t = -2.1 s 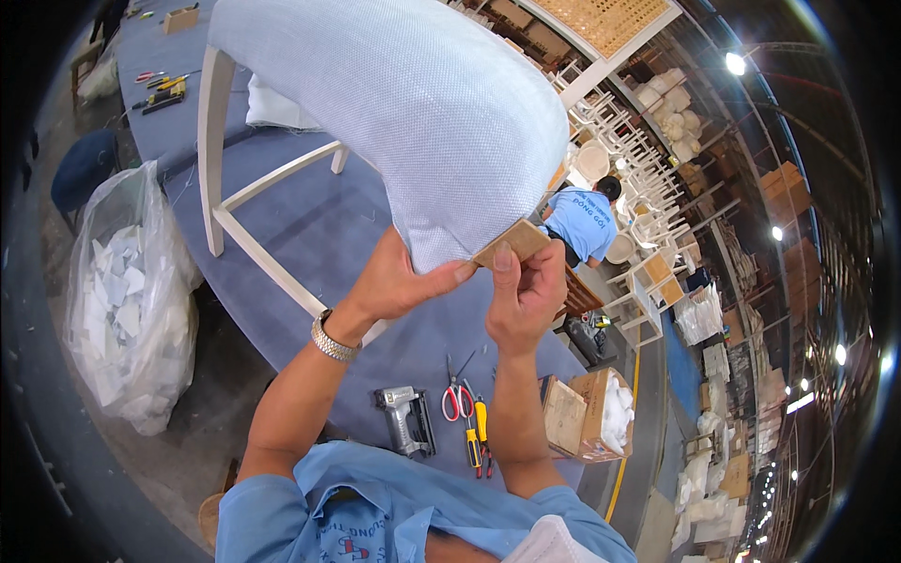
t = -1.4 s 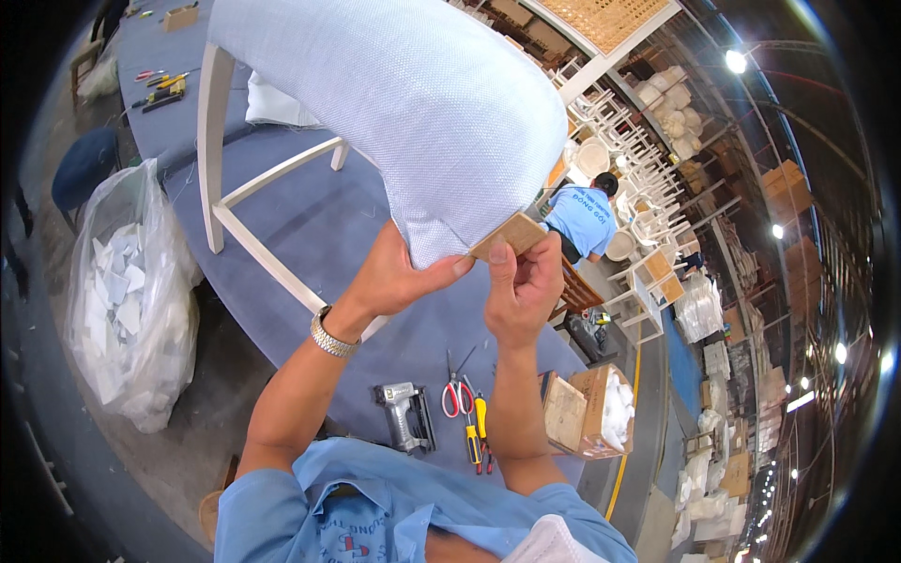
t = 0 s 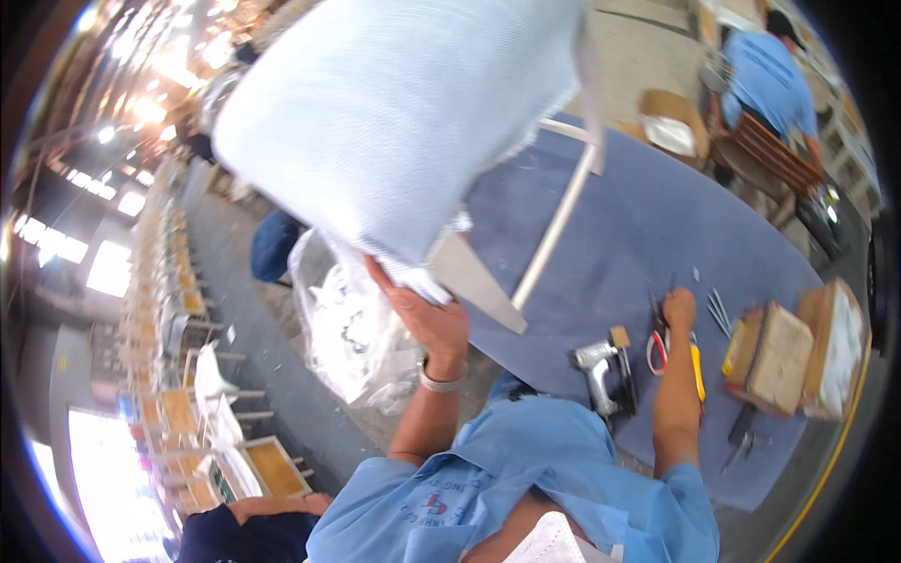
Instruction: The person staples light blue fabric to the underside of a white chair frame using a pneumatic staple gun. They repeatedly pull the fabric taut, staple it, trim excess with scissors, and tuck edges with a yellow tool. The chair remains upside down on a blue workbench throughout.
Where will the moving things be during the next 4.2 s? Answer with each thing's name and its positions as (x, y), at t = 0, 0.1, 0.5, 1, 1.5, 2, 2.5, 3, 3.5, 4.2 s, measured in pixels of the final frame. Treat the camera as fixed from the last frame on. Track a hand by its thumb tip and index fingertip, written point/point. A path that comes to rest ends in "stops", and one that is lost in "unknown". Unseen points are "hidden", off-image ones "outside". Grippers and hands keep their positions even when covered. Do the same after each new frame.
white chair with light blue fabric seat: (422, 141) (422, 141) (422, 141) (422, 141) (422, 141) (422, 141) (422, 141) (422, 141) (444, 115) (492, 81)
thin dark metal rod: (673, 283) (682, 268) (709, 216) (325, 441) (360, 375) (417, 328) (389, 364) (600, 264) hidden hidden
left hand: (377, 303)/(384, 237) (370, 307)/(344, 243) (423, 273)/(308, 217) (455, 226)/(315, 209) (451, 224)/(308, 216) (456, 230)/(323, 212) (467, 224)/(312, 217) (426, 259)/(321, 213) (397, 288)/(405, 169) (574, 120)/(590, 97)
right hand: (668, 295)/(674, 296) (676, 279)/(681, 274) (721, 223)/(707, 200) (448, 349)/(450, 302) (432, 270)/(441, 244) (468, 242)/(476, 229) (441, 281)/(451, 253) (625, 229)/(595, 229) (642, 353)/(646, 362) (551, 333)/(557, 327)

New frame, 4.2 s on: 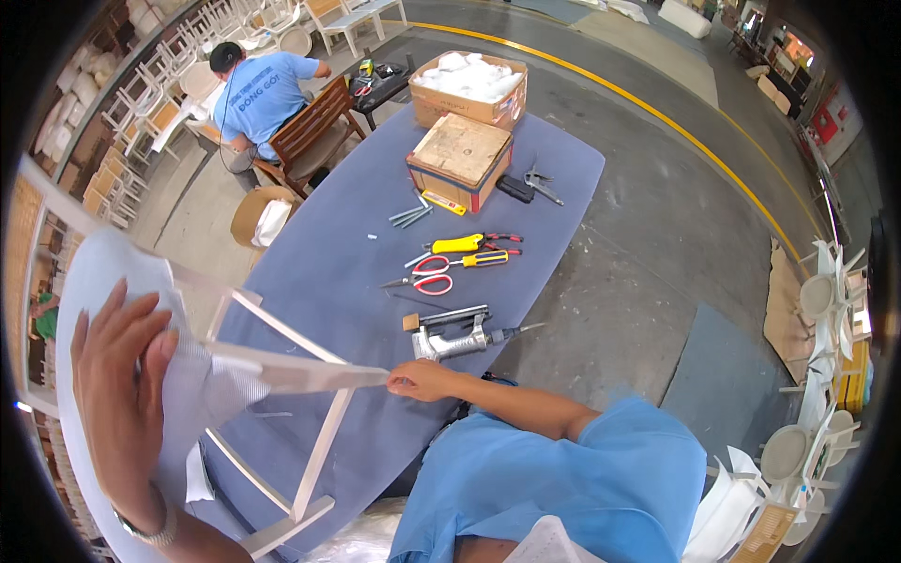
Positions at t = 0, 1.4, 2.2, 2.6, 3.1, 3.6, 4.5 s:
white chair with light blue fabric seat: (158, 377) (152, 404) stops
red and white handled scissors: (422, 277) (416, 281) (426, 320) (385, 436) (324, 428) (295, 426) (303, 410)
left hand: (153, 344)/(145, 324) (294, 447)/(282, 441) (275, 429)/(261, 409) (233, 442)/(199, 395) (210, 402)/(198, 386) (233, 396)/(222, 386) (231, 403)/(217, 388)
right hand: (392, 391)/(389, 385) (434, 293)/(424, 280) (422, 323)/(417, 302) (403, 466)/(376, 426) (327, 469)/(310, 416) (298, 461)/(287, 410) (304, 441)/(296, 396)

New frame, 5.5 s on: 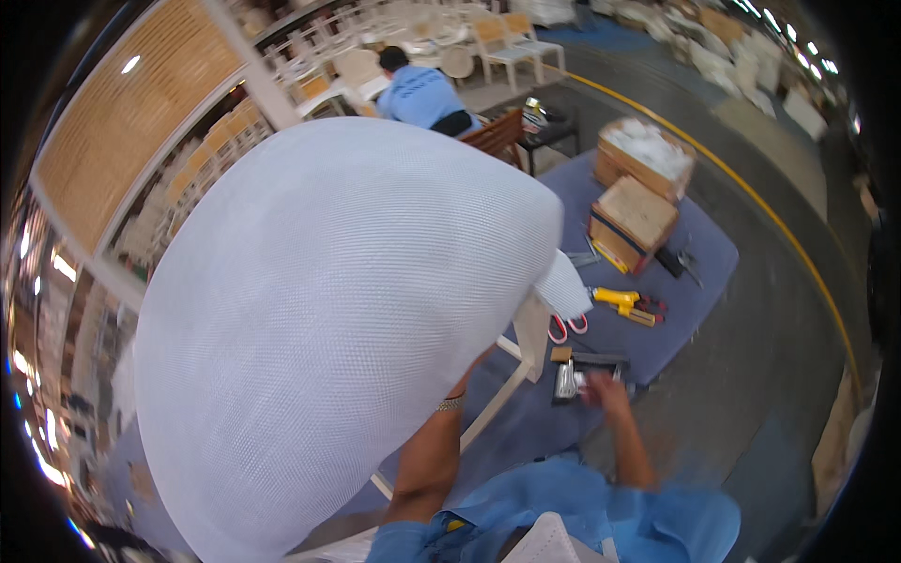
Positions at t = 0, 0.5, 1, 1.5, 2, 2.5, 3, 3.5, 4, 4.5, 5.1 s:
silver and black pneumatic staple gun: (584, 377) (590, 378) (569, 437) (621, 453) (576, 436) (577, 428) (593, 396) (659, 456) (664, 456) (653, 435) (595, 403)
left hand: (487, 295)/(486, 276) (529, 284)/(530, 263) (546, 279)/(547, 258) (508, 281)/(511, 260) (498, 289)/(491, 268) (505, 289)/(501, 268) (528, 272)/(525, 256) (523, 273)/(516, 251) (548, 516)/(554, 446) (508, 265)/(457, 133) (461, 311)/(541, 186)
right hand: (594, 375)/(588, 379) (610, 359)/(604, 369) (613, 404)/(591, 390) (575, 391)/(591, 371) (530, 357)/(545, 328) (538, 347)/(550, 324) (565, 344)/(578, 314) (614, 397)/(632, 377) (578, 414)/(580, 394) (559, 407)/(585, 394) (519, 383)/(532, 363)

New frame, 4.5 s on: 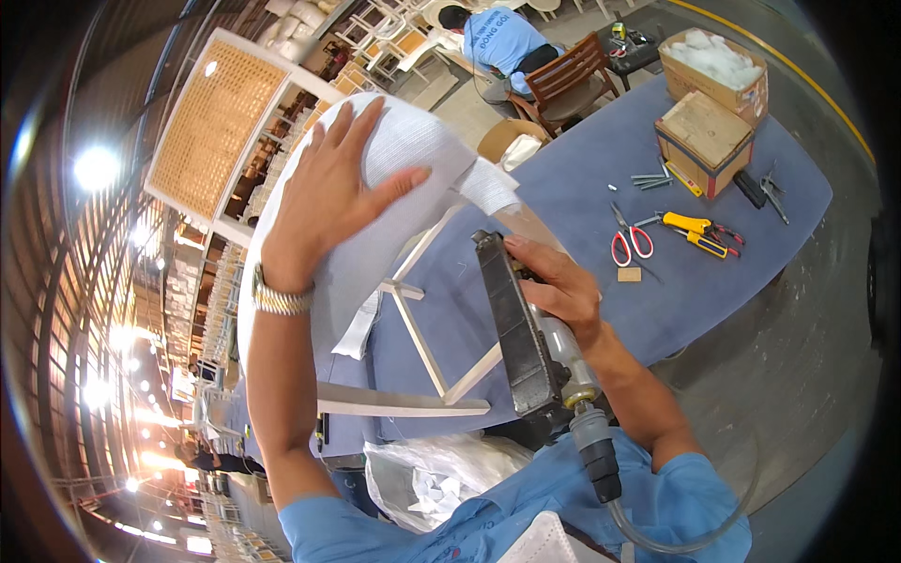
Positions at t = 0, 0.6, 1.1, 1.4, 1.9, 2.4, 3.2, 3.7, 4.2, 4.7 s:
white chair with light blue fabric seat: (345, 239) (345, 239) (345, 239) (345, 239) (345, 239) (345, 239) (349, 256) (370, 251) stops
silver and black pneumatic staple gun: (532, 331) (487, 280) (480, 283) (481, 282) (647, 299) (671, 319) (656, 305) stops
left hand: (417, 183)/(368, 109) (416, 223)/(411, 124) (396, 202)/(422, 128) (406, 197)/(427, 131) (393, 187)/(349, 118) (474, 138)/(466, 118) (464, 132)/(448, 128) (506, 112)/(487, 104) (484, 263)/(507, 240) (473, 199)/(506, 186)
right hand: (510, 306)/(514, 290) (471, 280)/(467, 259) (465, 278)/(460, 257) (468, 277)/(460, 253) (629, 301)/(637, 291) (660, 321)/(665, 326) (637, 364)/(639, 372) (677, 260)/(677, 251) (679, 236)/(676, 216) (685, 218)/(692, 212)

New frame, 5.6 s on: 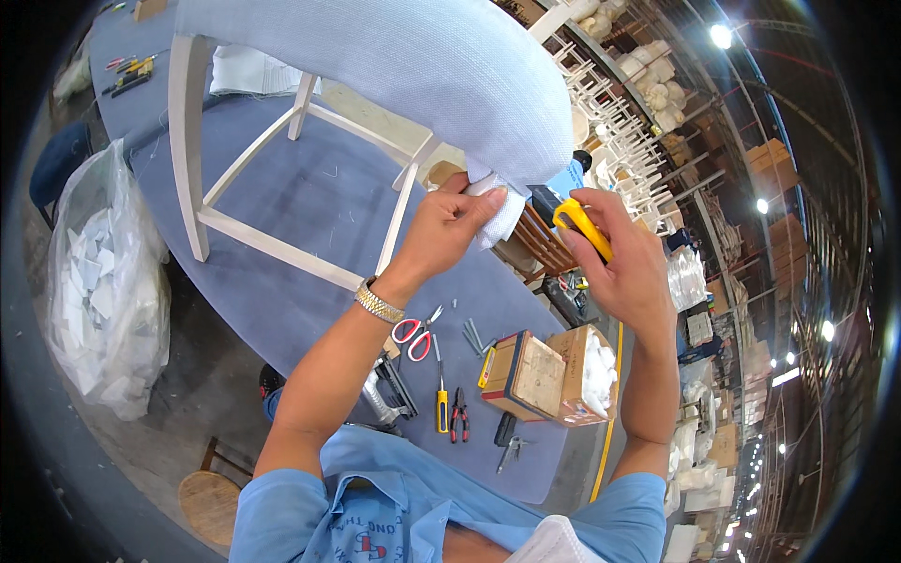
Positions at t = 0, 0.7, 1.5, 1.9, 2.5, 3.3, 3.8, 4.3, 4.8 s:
yellow utility knife: (574, 222) (535, 201) (545, 211) (548, 214) stops
left hand: (500, 200)/(500, 216) (499, 205)/(503, 213) (497, 205)/(495, 218) (497, 208)/(494, 218) (497, 222)/(497, 223) stops
right hand: (567, 233)/(580, 197) (541, 214)/(553, 206) (565, 224)/(564, 219) (570, 230)/(568, 225) (569, 235)/(567, 231) (550, 240)/(562, 224) (545, 233)/(556, 216) (545, 236)/(561, 224) (550, 240)/(566, 226)

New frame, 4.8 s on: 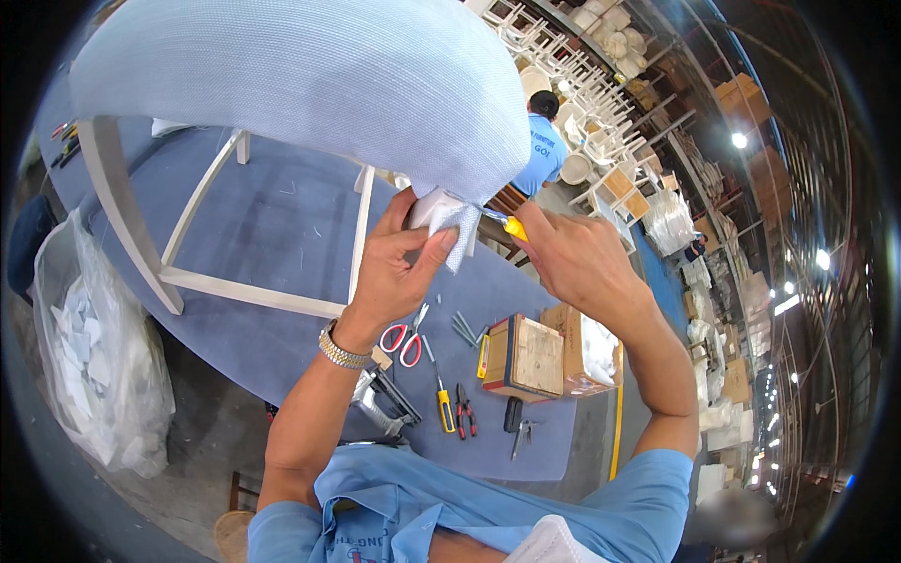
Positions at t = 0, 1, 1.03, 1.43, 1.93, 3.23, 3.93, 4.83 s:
yellow utility knife: (514, 227) (513, 232) (513, 233) (513, 227) (510, 226) (521, 246) (502, 237) (486, 231)
left hand: (454, 241)/(454, 235) (458, 251)/(459, 242) (459, 251)/(458, 242) (454, 242)/(455, 235) (449, 244)/(447, 240) (402, 207)/(400, 209) (451, 225)/(450, 230) (450, 227)/(447, 237)
right hand: (522, 244)/(537, 226) (517, 246)/(533, 229) (518, 246)/(534, 230) (521, 242)/(536, 228) (535, 244)/(543, 231) (538, 282)/(536, 252) (520, 256)/(515, 230) (514, 250)/(510, 226)

